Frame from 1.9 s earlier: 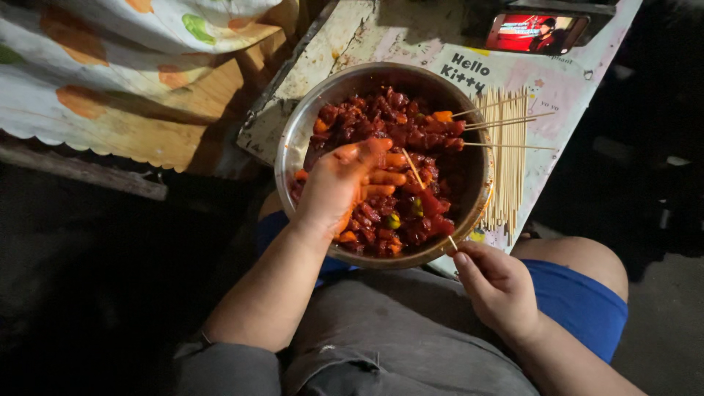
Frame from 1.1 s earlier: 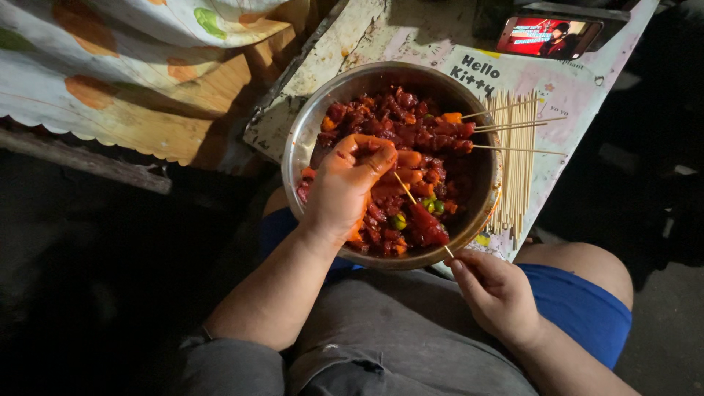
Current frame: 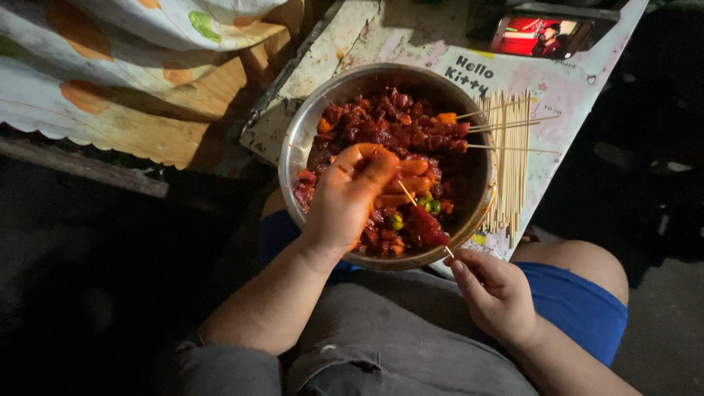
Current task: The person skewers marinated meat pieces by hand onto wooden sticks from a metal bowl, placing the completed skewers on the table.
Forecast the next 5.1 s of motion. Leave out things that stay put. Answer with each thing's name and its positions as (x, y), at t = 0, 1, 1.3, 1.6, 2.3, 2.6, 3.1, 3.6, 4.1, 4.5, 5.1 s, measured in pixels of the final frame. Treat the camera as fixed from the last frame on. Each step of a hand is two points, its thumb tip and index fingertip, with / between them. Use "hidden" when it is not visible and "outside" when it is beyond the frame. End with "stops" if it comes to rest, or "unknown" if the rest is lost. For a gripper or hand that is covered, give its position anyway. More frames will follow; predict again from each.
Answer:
wooden skewer with meat: (426, 222) (428, 228) (427, 229) (433, 227) (432, 221) (430, 210) (437, 210) (445, 204) (445, 204) (430, 213) (416, 223)
marinated meat piece: (392, 173) (412, 195) (420, 214) (428, 224) (428, 210) (429, 202) (432, 199) (440, 194) (441, 195) (424, 203) (409, 214)
marinated meat strip: hidden hidden hidden hidden hidden hidden hidden hidden (371, 194) (379, 164) (360, 152)
left hand: (384, 158)/(399, 158) (414, 181)/(427, 183) (417, 190)/(428, 188) (422, 192)/(438, 182) (425, 197)/(443, 187) (447, 234)/(454, 208) (386, 172)/(386, 137) (369, 216)/(369, 202) (375, 205)/(376, 198) (375, 166)/(392, 167) (368, 156)/(379, 154)
right hand: (457, 271)/(448, 263) (459, 277)/(452, 275) (458, 280)/(448, 280) (454, 277)/(445, 274) (460, 270)/(449, 267) (455, 267)/(446, 265) (463, 265)/(452, 261) (469, 267)/(460, 260) (470, 267)/(461, 262) (461, 273)/(454, 267) (453, 279)/(450, 269)

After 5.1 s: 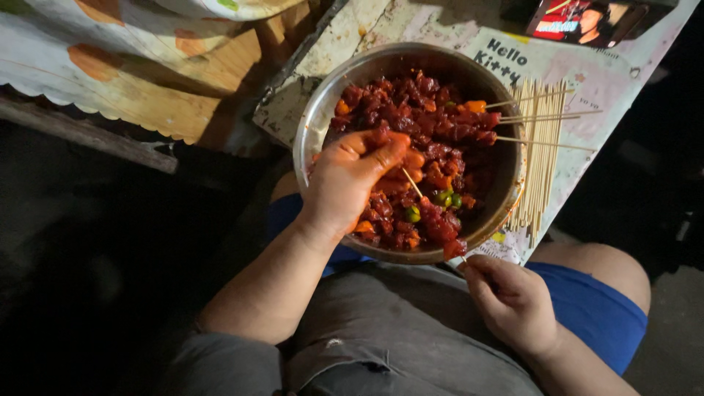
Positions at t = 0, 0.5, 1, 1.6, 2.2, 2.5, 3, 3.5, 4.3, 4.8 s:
wooden skewer with meat: (436, 216) (436, 215) (437, 219) (439, 219) (440, 223) (442, 222) (446, 210) (445, 214) (445, 217) (446, 204)
marinated meat strip: (387, 139) (399, 151) (398, 148) (407, 155) (422, 170) (426, 172) (437, 176) (437, 181) (428, 177) (433, 167)
left hand: (396, 143)/(406, 142) (386, 140)/(411, 146) (402, 152)/(420, 158) (393, 151)/(419, 157) (417, 165)/(438, 175) (418, 166)/(446, 177) (431, 178)/(454, 173) (440, 177)/(453, 169) (438, 179)/(457, 186) (425, 172)/(450, 164)

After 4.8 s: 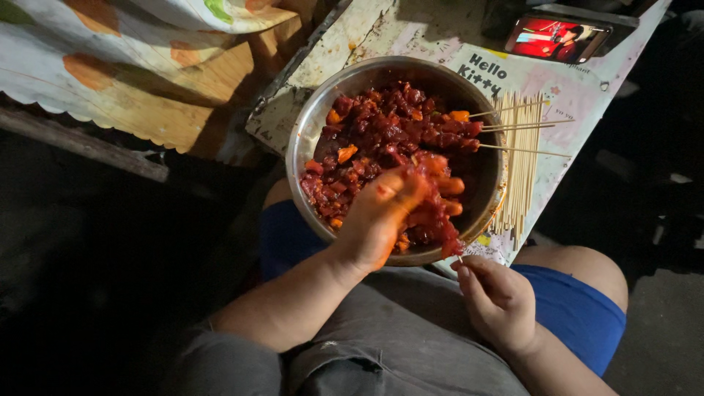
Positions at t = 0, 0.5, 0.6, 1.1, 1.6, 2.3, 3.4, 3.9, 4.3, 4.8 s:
wooden skewer with meat: (437, 209) (440, 202) (443, 204) (486, 156) (466, 134) stops
wooden skewer: hidden hidden hidden hidden hidden hidden hidden hidden (509, 226) (486, 205)
marinated meat strip: (424, 174) (431, 177) (433, 173) (446, 141) hidden hidden hidden hidden hidden hidden
left hand: (416, 179)/(440, 171) (441, 204)/(452, 190) (428, 200)/(441, 177) (396, 182)/(387, 145) (410, 203)/(404, 170) (412, 203)/(408, 168) (417, 201)/(413, 166) (414, 200)/(408, 177) (422, 192)/(438, 176) (413, 176)/(420, 149)
right hand: (464, 271)/(459, 265) (464, 268)/(458, 263) (466, 268)/(457, 261) (548, 185)/(549, 184) (522, 143)/(523, 130) (497, 169)/(511, 184) (590, 163)/(586, 157) (623, 283)/(605, 281) (513, 261)/(500, 246) (500, 273)/(487, 261)

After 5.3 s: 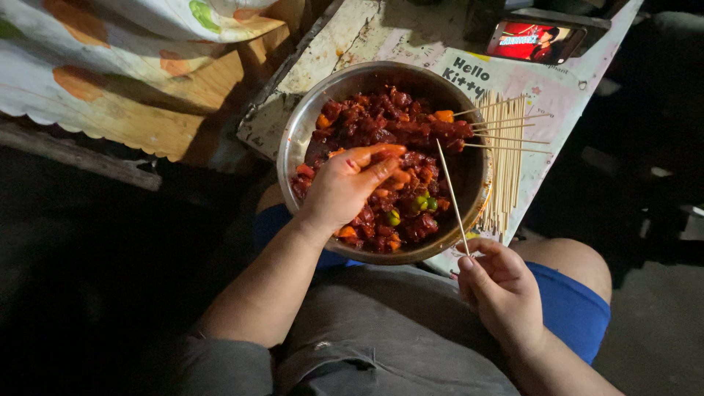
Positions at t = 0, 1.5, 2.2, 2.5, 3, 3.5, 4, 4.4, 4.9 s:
wooden skewer: (453, 198) (427, 219) (424, 216) (430, 208) (425, 218) (430, 222) (430, 219) (431, 201) (427, 204)
marinated meat chunk: (391, 161) (394, 162) (407, 171) (409, 169) (410, 178) (416, 184) (416, 181) (441, 219) (432, 216)
left hand: (389, 165)/(401, 151) (381, 154)/(406, 158) (397, 167)/(419, 166) (397, 166)/(417, 166) (399, 161)/(420, 162) (406, 170)/(430, 181) (405, 165)/(428, 176) (442, 201)/(464, 217) (363, 152)/(361, 142)
right hand: (467, 262)/(460, 250) (455, 273)/(447, 272) (453, 261)/(439, 259) (449, 264)/(449, 250) (451, 256)/(439, 263) (449, 274)/(446, 270) (448, 268)/(444, 262) (452, 264)/(448, 253) (457, 263)/(448, 252)

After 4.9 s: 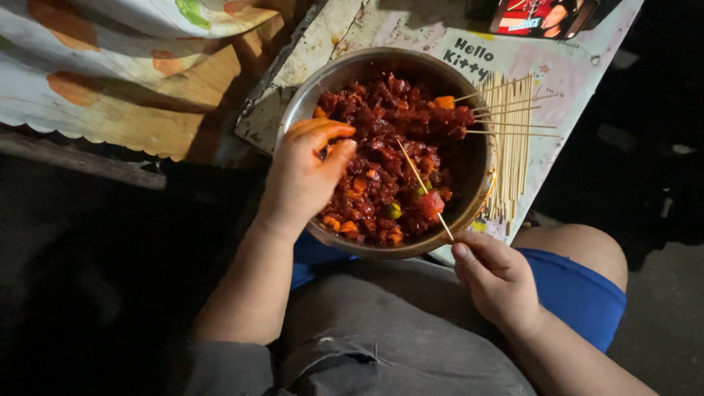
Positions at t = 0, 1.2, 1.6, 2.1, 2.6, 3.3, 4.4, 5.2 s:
wooden skewer: (426, 192) (436, 188) (413, 202) (414, 201) (418, 202) (421, 205) (433, 188) (433, 191)
marinated meat chunk: (431, 205) (442, 200) (419, 214) (422, 214) (426, 214) (429, 217) (439, 201) (439, 205)
marinated meat piece: hidden (376, 157) (366, 145) (369, 155) (379, 159) (388, 169) (431, 185) (430, 189)
left hand: (355, 143)/(351, 133) (374, 163)/(384, 152) (357, 135)/(372, 130) (360, 143)/(374, 134) (366, 151)/(388, 148) (378, 163)/(410, 169) (315, 156)/(309, 146) (318, 173)/(307, 178)

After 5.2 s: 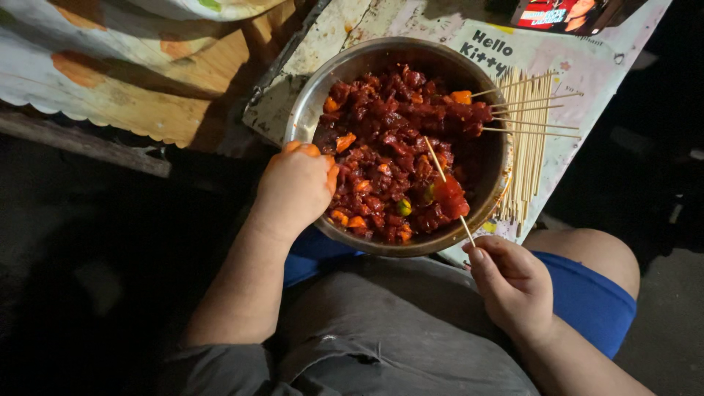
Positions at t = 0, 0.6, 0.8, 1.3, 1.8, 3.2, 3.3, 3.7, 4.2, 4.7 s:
wooden skewer: (450, 192) (452, 192) (449, 193) (445, 196) (437, 196) (427, 205) (426, 205) (427, 209) (435, 202) (432, 194)
marinated meat chunk: (455, 207) (457, 205) (454, 205) (451, 207) (444, 210) (435, 217) (435, 217) (435, 220) (442, 214) (436, 203)
marinated meat piece: (448, 190) (450, 189) (446, 189) (443, 193) (435, 194) (425, 202) (424, 202) (426, 207) (434, 200) (428, 187)
marinated meat piece: hidden (365, 147) (370, 150) (369, 149) (379, 139) (391, 160) (393, 164) (394, 177) (417, 178) (420, 169)
left hand: (334, 168)/(322, 173) (364, 145)/(376, 135) (373, 150)/(382, 144) (373, 155)/(369, 134) (369, 142)/(378, 131) (376, 142)/(390, 141) (382, 149)/(394, 148) (389, 162)/(407, 166) (406, 178)/(421, 166) (439, 203)/(445, 187)
right hand: (476, 256)/(468, 249) (477, 254)/(470, 245) (477, 255)/(469, 246) (472, 255)/(465, 246) (468, 258)/(461, 247) (459, 259)/(453, 255) (458, 259)/(453, 254) (458, 263)/(455, 256) (466, 262)/(459, 255) (462, 260)/(452, 249)

